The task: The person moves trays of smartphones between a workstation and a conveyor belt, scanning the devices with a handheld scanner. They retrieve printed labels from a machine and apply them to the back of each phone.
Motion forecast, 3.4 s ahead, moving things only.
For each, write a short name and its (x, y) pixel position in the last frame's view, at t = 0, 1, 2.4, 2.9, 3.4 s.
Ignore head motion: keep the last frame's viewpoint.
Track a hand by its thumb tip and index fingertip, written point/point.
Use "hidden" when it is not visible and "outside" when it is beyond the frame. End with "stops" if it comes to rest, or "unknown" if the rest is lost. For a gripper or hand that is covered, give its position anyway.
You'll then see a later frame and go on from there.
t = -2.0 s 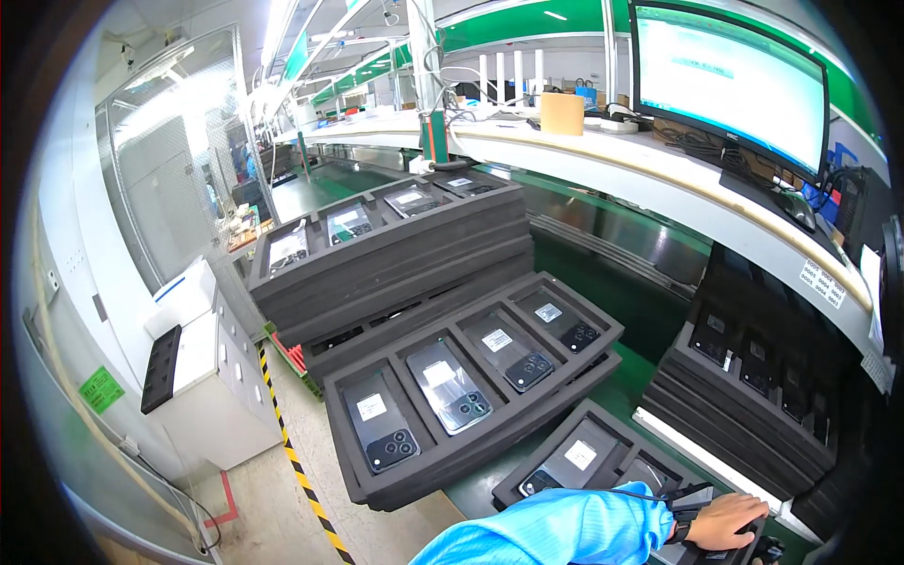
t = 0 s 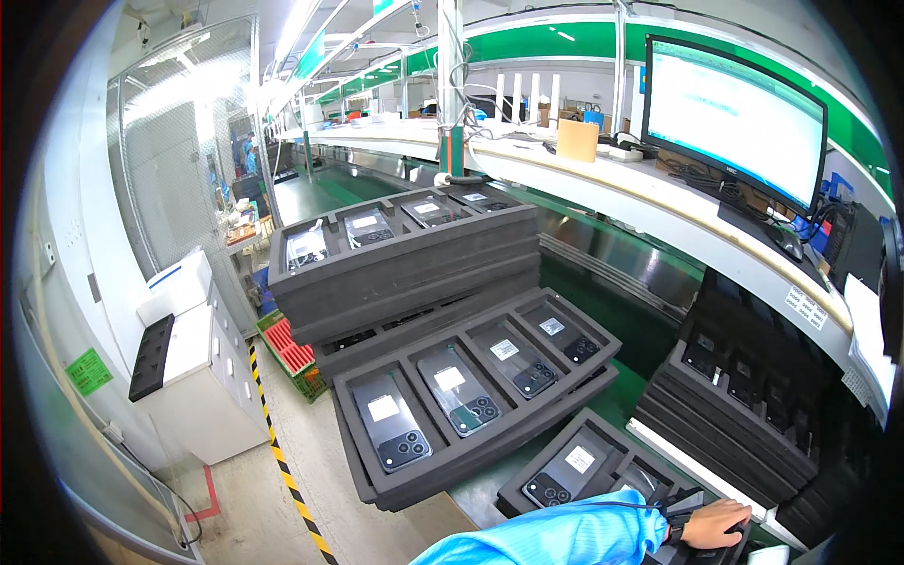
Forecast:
black handheld barcode scanner: hidden (757, 556) outside (765, 560) (765, 560)
left hand: (732, 537)/(738, 522) (722, 553)/(736, 530) (676, 528)/(696, 515) (687, 533)/(693, 517) (699, 515)/(699, 499)

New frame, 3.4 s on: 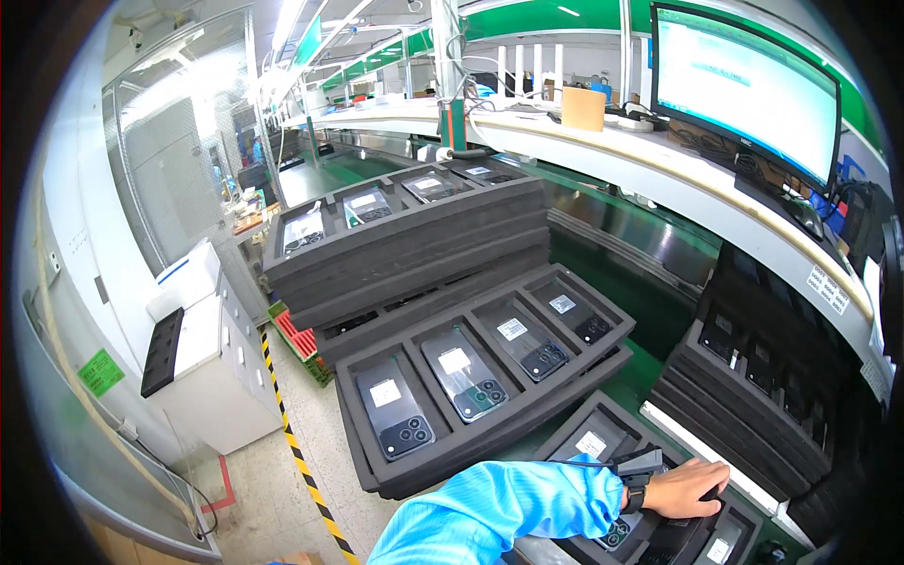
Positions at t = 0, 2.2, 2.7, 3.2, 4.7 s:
black handheld barcode scanner: (773, 554) (773, 554) (773, 554) (773, 554) (693, 526)
dark smartphone with white sticker: (672, 538) (667, 541) (669, 539) (666, 544) (694, 505)
left hand: (712, 508)/(713, 490) (708, 509)/(722, 476) (711, 507)/(723, 476) (713, 508)/(724, 481) (673, 469)/(665, 463)

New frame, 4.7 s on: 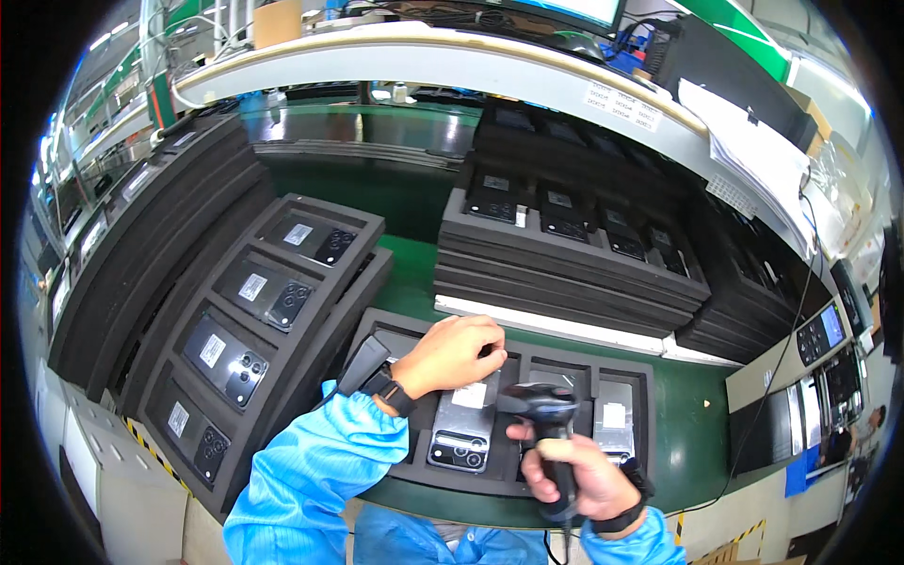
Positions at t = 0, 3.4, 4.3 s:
black handheld barcode scanner: (548, 427) (699, 418) (699, 418)
dark smartphone with white sticker: (465, 417) (470, 418) (421, 397)
left hand: (503, 357)/(493, 353) (507, 365)/(504, 353) (471, 351)/(491, 341)

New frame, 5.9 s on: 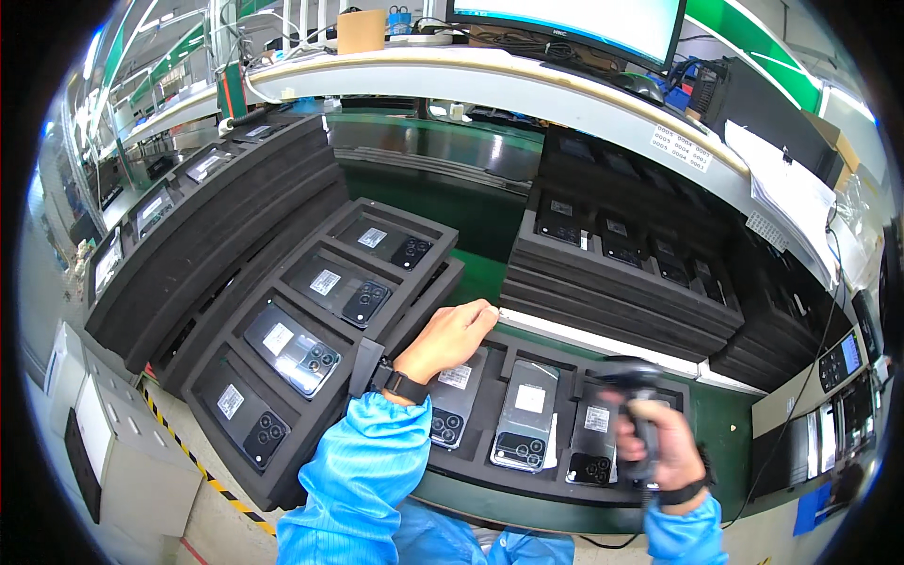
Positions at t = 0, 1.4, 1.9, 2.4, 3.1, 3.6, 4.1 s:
black handheld barcode scanner: (637, 404) (727, 443) (719, 433) (722, 435) (727, 444) stops
dark smartphone with white sticker: (395, 371) (429, 383) hidden hidden hidden hidden (428, 377)
left hand: (491, 312)/(492, 317) (469, 337)/(469, 327) (467, 330)/(461, 329) (463, 326)/(460, 326) (456, 332)/(452, 323) (456, 332)/(460, 313) (459, 333)/(463, 314)
right hand: (640, 406)/(610, 398) (715, 457)/(719, 456) (706, 444)/(713, 442) (708, 445)/(714, 445) (796, 430)/(799, 427) (823, 419)/(819, 417) (823, 405)/(816, 407)

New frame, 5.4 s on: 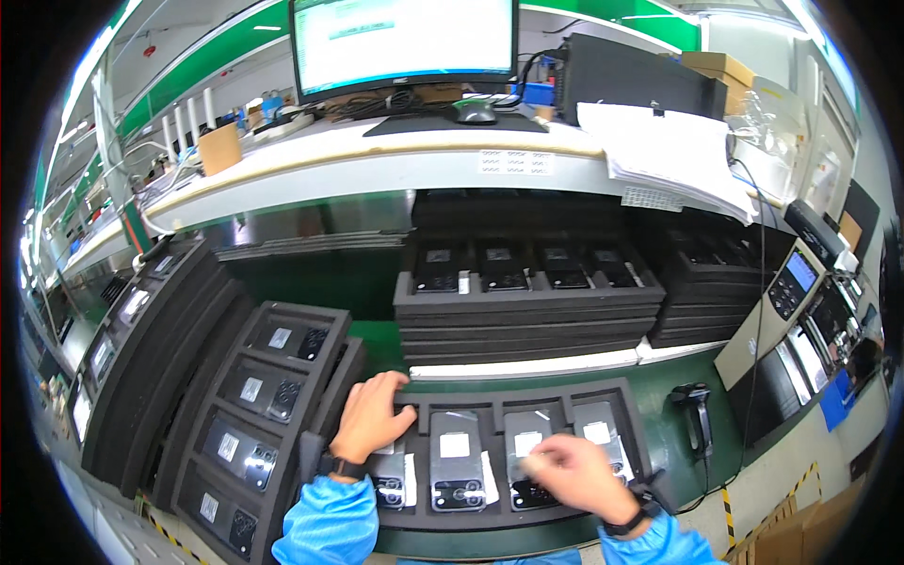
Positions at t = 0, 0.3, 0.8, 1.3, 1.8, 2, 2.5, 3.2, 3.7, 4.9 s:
black handheld barcode scanner: (695, 412) (695, 412) hidden hidden hidden (689, 403) (639, 457) (655, 393) (656, 394) hidden
black foam phone tray: (494, 458) (497, 456) (533, 393) (542, 275) (530, 256) stops
dark smartphone with white sticker: (599, 436) (599, 447) (653, 373) (625, 271) (613, 252) (613, 252) (613, 252) hidden hidden hidden
dark smartphone with white sticker: (530, 452) (530, 458) (578, 391) (570, 270) (562, 253) (562, 253) (562, 253) hidden hidden hidden
dark smartphone with white sticker: (456, 459) (459, 459) (496, 402) (512, 268) (504, 252) (504, 252) (504, 252) hidden hidden hidden
dark smartphone with white sticker: (388, 466) (381, 457) (379, 404) (439, 268) (439, 254) (439, 254) (439, 254) hidden hidden hidden
blue-gray smartphone with white sticker: hidden hidden (597, 454) (597, 454) (597, 454) (597, 454) (597, 454) (597, 454) (597, 454) (577, 437)
white printed label: (489, 477) (490, 477) (529, 423) (535, 280) (529, 261) (529, 261) (529, 261) hidden hidden hidden
white printed label: (410, 479) (404, 480) (410, 429) (465, 279) (463, 264) (463, 264) (463, 264) hidden hidden hidden
white printed label: hidden (562, 475) (617, 411) (595, 282) (586, 262) (586, 262) (586, 262) hidden hidden hidden
white printed label: (624, 459) (625, 458) (687, 382) (651, 280) (641, 263) (641, 263) hidden hidden hidden hidden
left hand: (409, 410)/(404, 383) (371, 486)/(350, 446) (336, 479)/(298, 429) (429, 317)/(388, 288) (435, 357)/(415, 324) (546, 402)/(547, 383) (598, 417)/(600, 401) (620, 417)/(617, 403) (607, 420)/(606, 404) (593, 403)/(582, 393)
right hand: (527, 468)/(531, 462) (623, 485)/(646, 460) (700, 401)/(702, 386) (630, 311)/(668, 279) (666, 373)/(697, 339) (681, 419)/(707, 386) (625, 468)/(646, 423) (658, 409)/(671, 375) (653, 403)/(668, 371) unknown

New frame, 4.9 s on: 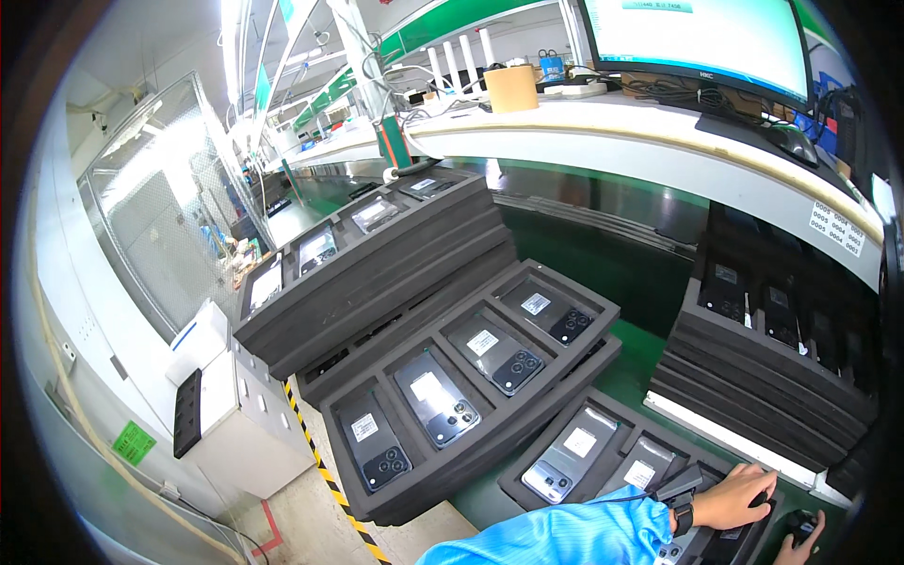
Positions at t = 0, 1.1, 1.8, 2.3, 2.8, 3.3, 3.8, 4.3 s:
black handheld barcode scanner: hidden hidden hidden (798, 531) (798, 531) (798, 531) (797, 537) (712, 553)
blue-gray smartphone with white sticker: (729, 538) (745, 522) (737, 532) (730, 541) (735, 533) stops
left hand: (760, 511)/(760, 495) (767, 497)/(767, 478) (774, 490)/(770, 473) (765, 504)/(764, 485) (755, 518)/(761, 497) (738, 532)/(756, 503) (702, 519)/(729, 487) (707, 492)/(720, 484)

